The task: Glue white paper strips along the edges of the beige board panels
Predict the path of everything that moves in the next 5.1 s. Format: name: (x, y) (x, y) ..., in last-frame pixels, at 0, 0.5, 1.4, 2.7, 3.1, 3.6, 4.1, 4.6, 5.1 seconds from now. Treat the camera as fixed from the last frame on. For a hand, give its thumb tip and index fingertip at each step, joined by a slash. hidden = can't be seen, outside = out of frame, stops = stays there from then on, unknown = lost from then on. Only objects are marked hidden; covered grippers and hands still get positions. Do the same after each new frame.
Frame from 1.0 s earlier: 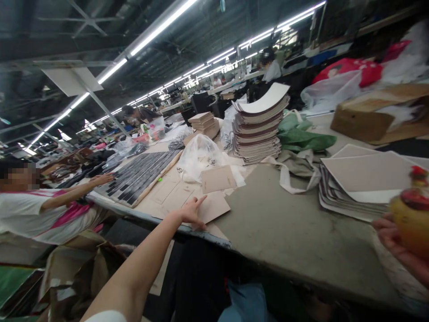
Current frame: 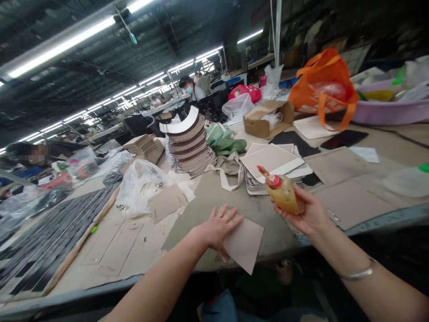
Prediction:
glue bottle with red nozzle: (274, 197) (265, 205) (223, 222) (227, 223) (229, 220) (259, 208) (237, 226) (237, 229) (272, 205)
small beige board: (243, 243) (233, 223) (214, 229) (218, 228) (216, 229) (221, 228) (216, 227) (216, 227) (224, 226)
left hand: (227, 263)/(241, 217) (227, 241)/(217, 216) (215, 255)/(219, 248) (214, 255)/(218, 251) (214, 256)/(217, 252) (211, 256)/(212, 252) stops

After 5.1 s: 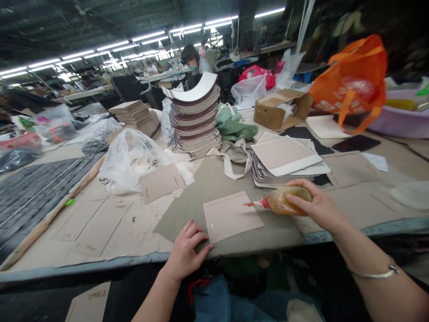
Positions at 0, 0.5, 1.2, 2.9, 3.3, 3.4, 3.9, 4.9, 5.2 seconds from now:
glue bottle with red nozzle: (286, 200) (297, 214) (283, 201) (313, 189) (334, 186) (338, 185) (349, 183) (258, 206) (241, 210)
small beige board: (231, 216) (233, 215) (234, 215) (160, 221) (146, 233) stops
white-edged beige panel: (285, 155) (285, 155) (285, 155) (285, 155) (285, 155) (290, 153) (279, 156) (239, 221) (236, 222)
left hand: (209, 244)/(209, 242) (207, 242)/(209, 241) (208, 240)/(209, 241) (156, 228)/(154, 203) (254, 158)/(246, 165) (266, 152)/(254, 161) (256, 150)/(253, 155) (225, 250)/(222, 230) (226, 246)/(224, 231)
right hand: (286, 196)/(287, 188) (296, 208)/(292, 199) (288, 199)/(287, 191) (323, 180)/(312, 178) (344, 181)/(327, 176) unknown

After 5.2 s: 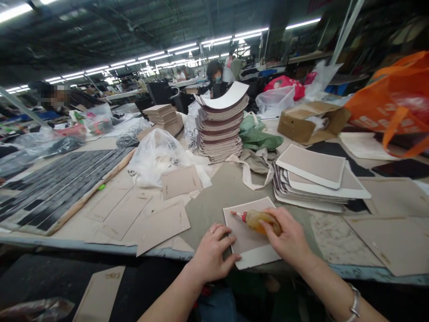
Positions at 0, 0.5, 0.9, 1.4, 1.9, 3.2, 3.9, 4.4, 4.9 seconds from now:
glue bottle with red nozzle: (260, 222) (264, 223) (296, 221) (259, 227) (293, 220) (347, 204) (378, 208) (329, 219) (329, 224)
white paper strip: hidden hidden hidden hidden hidden hidden (206, 170) (222, 208) (214, 214)
left hand: (240, 257)/(239, 240) (234, 251)/(238, 243) (233, 249)/(237, 243) (233, 248)/(238, 243) (232, 247)/(237, 243) (220, 217)/(221, 214) (210, 183)/(209, 185) (211, 214)/(210, 215) (200, 216)/(199, 206)
right hand: (264, 221)/(263, 214) (269, 225)/(264, 218) (302, 223)/(299, 216) (265, 228)/(261, 222) (295, 219)/(296, 213) (349, 203)/(326, 198) (386, 210)/(361, 205) (338, 219)/(335, 213) (331, 235)/(339, 232)

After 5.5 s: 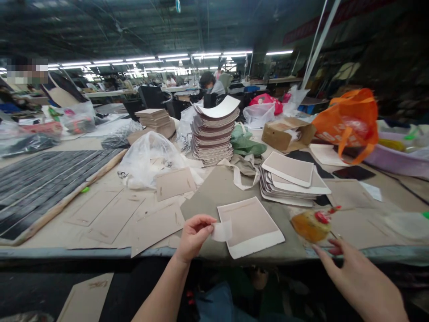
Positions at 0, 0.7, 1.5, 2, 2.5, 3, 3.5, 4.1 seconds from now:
white-edged beige panel: (249, 225) (249, 225) (246, 228) (245, 229) (246, 228) (246, 229) (239, 229) (240, 228)
white paper strip: (222, 231) (237, 213) (240, 207) (238, 207) (238, 206) (239, 205) (236, 209) (236, 207)
left hand: (212, 227)/(214, 223) (217, 216)/(217, 212) (220, 213)/(223, 208) (220, 219)/(216, 211) (220, 223)/(225, 216) (218, 222)/(223, 215) stops
right hand: (312, 246)/(323, 240) (255, 210)/(250, 204) (252, 202)/(255, 188) (235, 230)/(230, 211) (233, 231)/(229, 213) (232, 231)/(229, 212) (244, 222)/(249, 205) (248, 216)/(251, 201)

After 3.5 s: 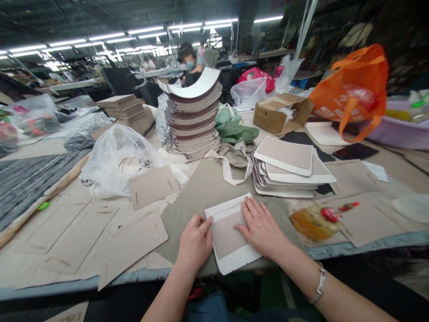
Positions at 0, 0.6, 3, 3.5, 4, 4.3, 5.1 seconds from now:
glue bottle with red nozzle: (316, 222) (316, 222) hidden hidden (298, 230) (304, 221) (247, 222)
white-edged beige panel: (232, 233) (232, 233) hidden hidden (248, 262) stops
white-edged beige panel: (286, 155) (286, 155) hidden (240, 211) (239, 220) (238, 226) (241, 227)

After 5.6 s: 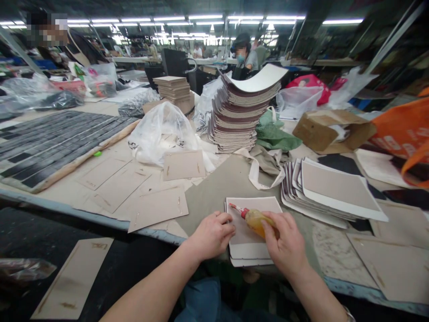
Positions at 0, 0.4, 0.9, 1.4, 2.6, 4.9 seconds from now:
glue bottle with red nozzle: (260, 223) (260, 223) (296, 226) (301, 226) (305, 228) (347, 246)
left hand: (233, 233)/(234, 235) (232, 232)/(235, 235) (233, 232)/(236, 233) (233, 232)/(236, 233) (233, 232)/(236, 233) (223, 199)/(225, 189)
right hand: (266, 222)/(262, 216) (267, 222)/(262, 215) (303, 227)/(299, 220) (306, 227)/(303, 220) (312, 229)/(309, 221) (339, 297)/(323, 270)

